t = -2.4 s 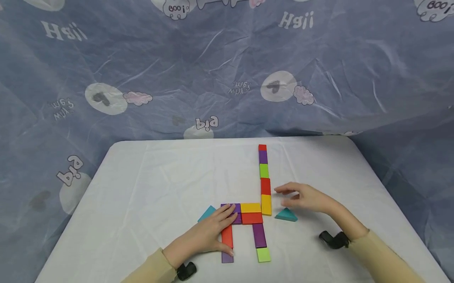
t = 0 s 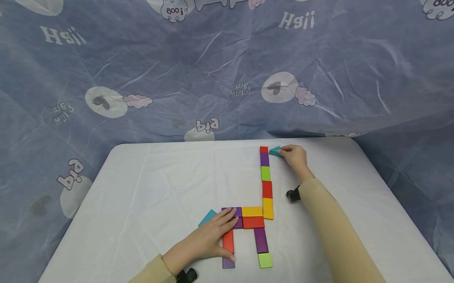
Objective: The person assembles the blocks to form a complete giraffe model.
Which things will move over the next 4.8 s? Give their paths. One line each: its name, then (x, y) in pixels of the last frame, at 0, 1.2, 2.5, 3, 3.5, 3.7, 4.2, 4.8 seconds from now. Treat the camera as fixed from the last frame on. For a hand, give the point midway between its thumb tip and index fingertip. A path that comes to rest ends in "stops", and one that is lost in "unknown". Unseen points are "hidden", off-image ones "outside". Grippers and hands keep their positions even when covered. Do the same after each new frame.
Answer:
right hand: (286, 150) (285, 147) (266, 154) (266, 171) (266, 173) (266, 173) (275, 179) (276, 188)

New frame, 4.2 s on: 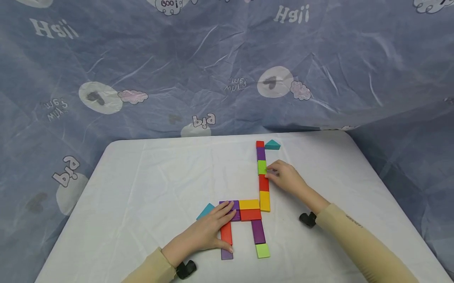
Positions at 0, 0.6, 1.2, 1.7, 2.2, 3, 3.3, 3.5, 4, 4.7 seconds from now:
right hand: (271, 173) (272, 182) (273, 184) (258, 230) (260, 237) stops

